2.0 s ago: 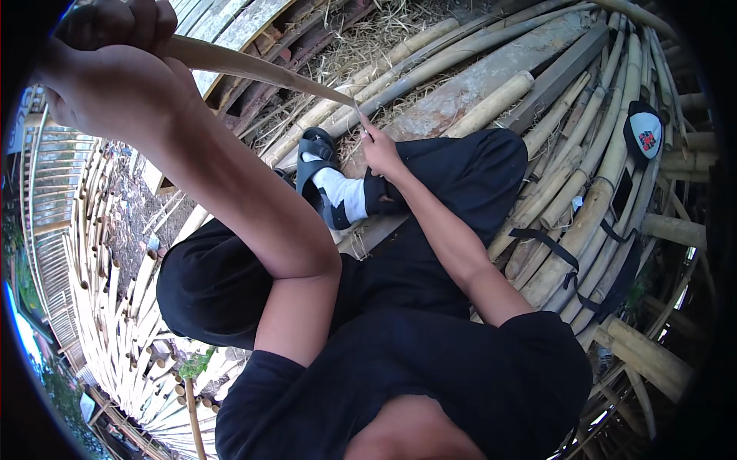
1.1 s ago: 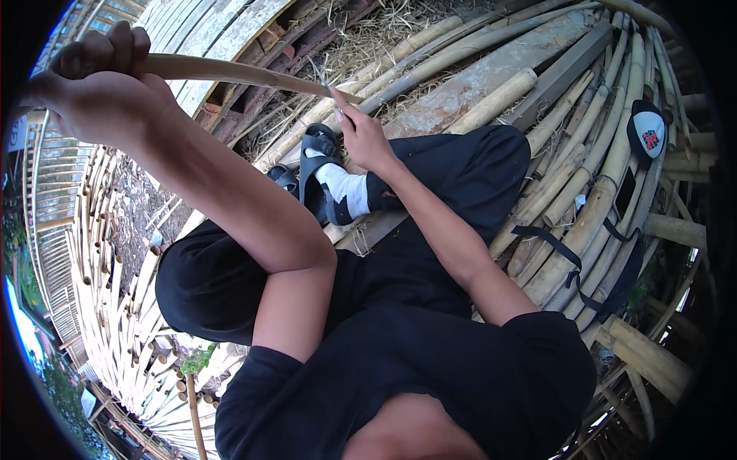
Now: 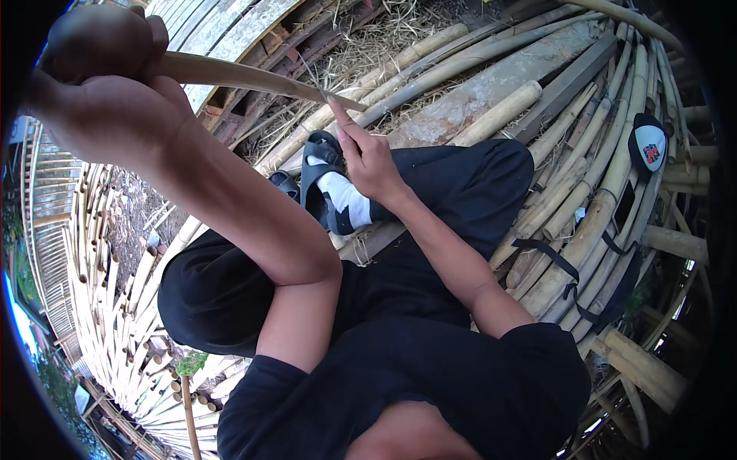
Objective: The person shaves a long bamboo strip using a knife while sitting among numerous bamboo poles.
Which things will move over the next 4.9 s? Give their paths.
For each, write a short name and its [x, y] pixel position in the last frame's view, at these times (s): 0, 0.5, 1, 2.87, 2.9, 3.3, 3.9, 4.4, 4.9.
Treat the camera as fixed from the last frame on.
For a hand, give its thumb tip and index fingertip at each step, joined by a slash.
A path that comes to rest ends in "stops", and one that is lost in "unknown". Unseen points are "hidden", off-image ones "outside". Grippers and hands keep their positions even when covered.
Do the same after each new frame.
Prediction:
long bamboo strip: [230, 75] [233, 74] [231, 74] [235, 81] [233, 83] [232, 88] [246, 84] [235, 89] [238, 83]
knife: [326, 94] [343, 101] [351, 101] [354, 106] [345, 103] [340, 101] [351, 111] [346, 114] [332, 114]
right hand: [347, 132]/[343, 101] [356, 133]/[353, 106] [358, 130]/[353, 105] [356, 128]/[356, 108] [352, 127]/[350, 105] [349, 129]/[346, 109] [355, 122]/[348, 138] [351, 122]/[347, 138] [340, 123]/[338, 139]

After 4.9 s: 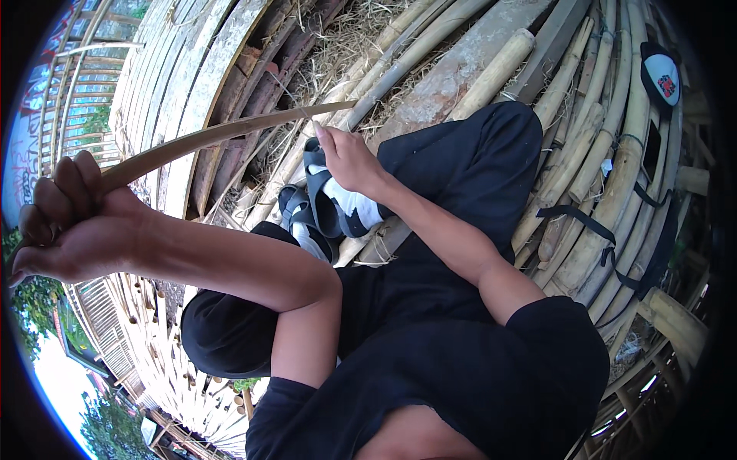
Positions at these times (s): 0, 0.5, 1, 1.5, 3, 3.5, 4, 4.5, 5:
long bamboo strip: [184, 145] [184, 142] [182, 142] [181, 140] hidden hidden [105, 206] [137, 165] [153, 138]
knife: [313, 122] [297, 126] [335, 110] [360, 108] [304, 118] [361, 103] [378, 93] [375, 85] [335, 104]
right hand: [323, 129]/[329, 145] [316, 131]/[324, 144] [340, 122]/[344, 135] [366, 116]/[373, 129] [315, 128]/[326, 132] [362, 112]/[367, 122] [382, 103]/[381, 123] [379, 93]/[380, 114] [344, 114]/[347, 136]

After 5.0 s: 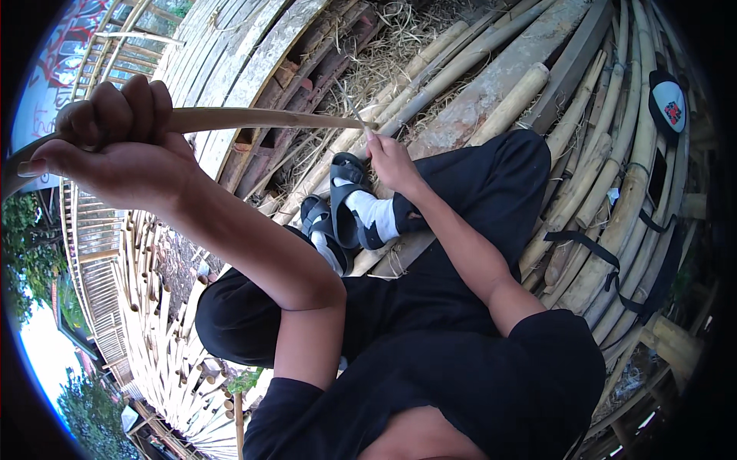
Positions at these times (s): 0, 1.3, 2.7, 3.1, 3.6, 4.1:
long bamboo strip: [219, 117] [234, 97] [234, 101] [230, 107] stops
knife: [363, 124] [316, 122] [300, 117] [301, 118] [302, 119] [352, 137]
left hand: [30, 169]/[103, 148] [45, 123]/[106, 90] [65, 120]/[100, 65] [59, 131]/[102, 86] [54, 126]/[112, 100] [42, 99]/[121, 80]
right hand: [370, 134]/[371, 155] [328, 140]/[332, 159] [324, 146]/[333, 167] [322, 145]/[334, 168] [319, 144]/[329, 161] [358, 154]/[363, 169]

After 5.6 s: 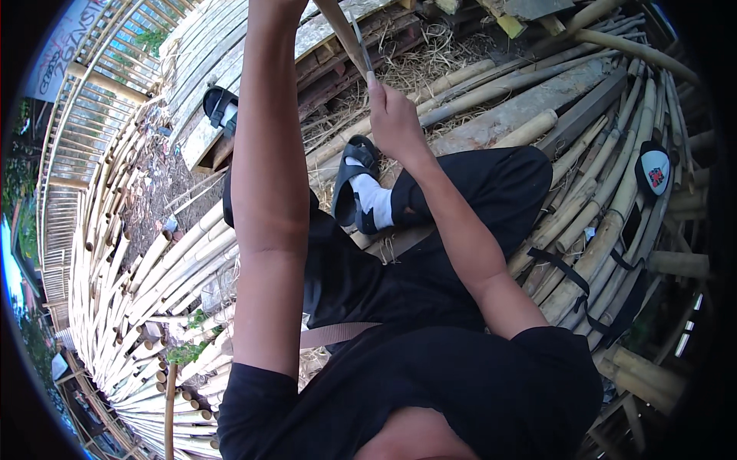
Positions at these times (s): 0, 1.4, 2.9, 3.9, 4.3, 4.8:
long bamboo strip: [337, 23] outside [326, 22] outside outside outside
knife: [365, 60] [375, 72] [356, 92] [370, 71] [374, 79] [393, 128]
right hand: [374, 80]/[375, 106] [381, 100]/[382, 124] [363, 115]/[363, 133] [377, 93]/[376, 116] [378, 95]/[380, 115] [390, 140]/[393, 151]

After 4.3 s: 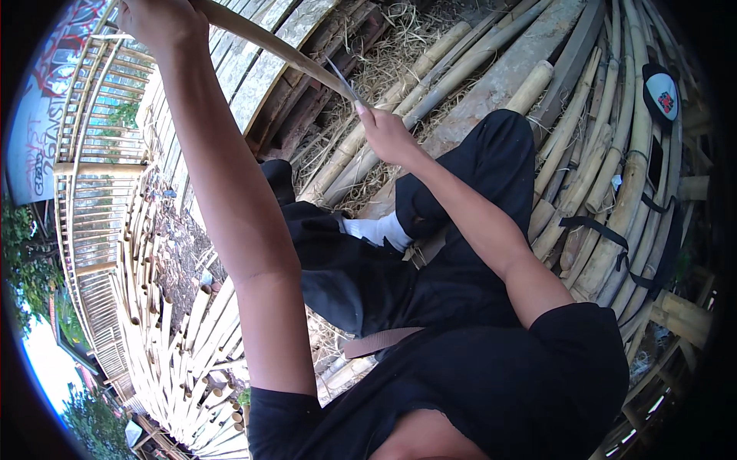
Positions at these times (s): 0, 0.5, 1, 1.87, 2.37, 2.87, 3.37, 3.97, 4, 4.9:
long bamboo strip: [259, 37] [262, 36] [265, 44] [249, 59] [237, 73] [236, 75] [275, 71] [302, 76] [298, 76] [261, 106]
knife: [350, 91] [388, 131] [386, 129] [344, 88] [386, 139] [385, 95] [347, 94] [438, 92] [437, 93] [428, 114]
right hand: [361, 107]/[370, 126] [389, 146]/[396, 154] [386, 143]/[393, 151] [358, 113]/[367, 128] [397, 153]/[404, 168] [399, 116]/[402, 130] [371, 107]/[376, 121] [443, 120]/[438, 144] [444, 122]/[439, 146] [435, 142]/[436, 162]

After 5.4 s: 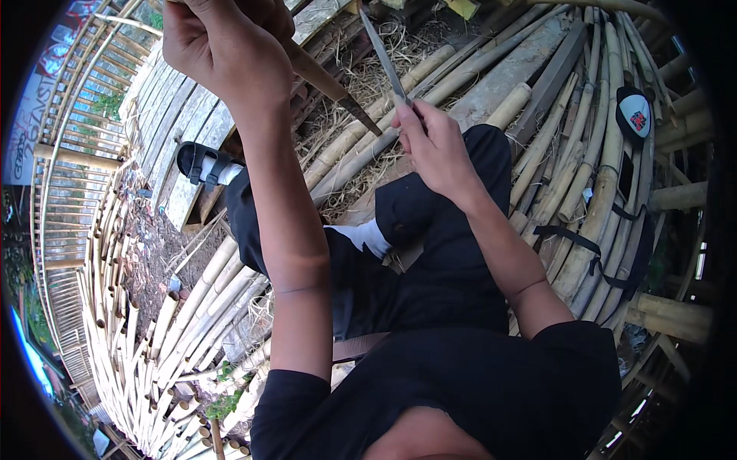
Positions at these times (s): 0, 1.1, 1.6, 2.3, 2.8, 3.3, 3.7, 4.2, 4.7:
long bamboo strip: [311, 70] [320, 66] [303, 69] [316, 71] [302, 67] [249, 90] [270, 85] [269, 84] [273, 79]
knife: [391, 75] [395, 55] [405, 51] [369, 114] [379, 114] [404, 127] [370, 125] [325, 115] [362, 125]
left hand: outside outside outside outside outside [67, 105]/[160, 77] [121, 33]/[183, 77] [123, 36]/[183, 71] [132, 24]/[183, 64]
right hand: [401, 107]/[402, 124] [392, 82]/[401, 100] [405, 77]/[410, 101] [375, 129]/[388, 138] [388, 129]/[399, 139] [408, 149]/[413, 169] [379, 150]/[381, 168] [343, 139]/[343, 168] [368, 140]/[370, 164]

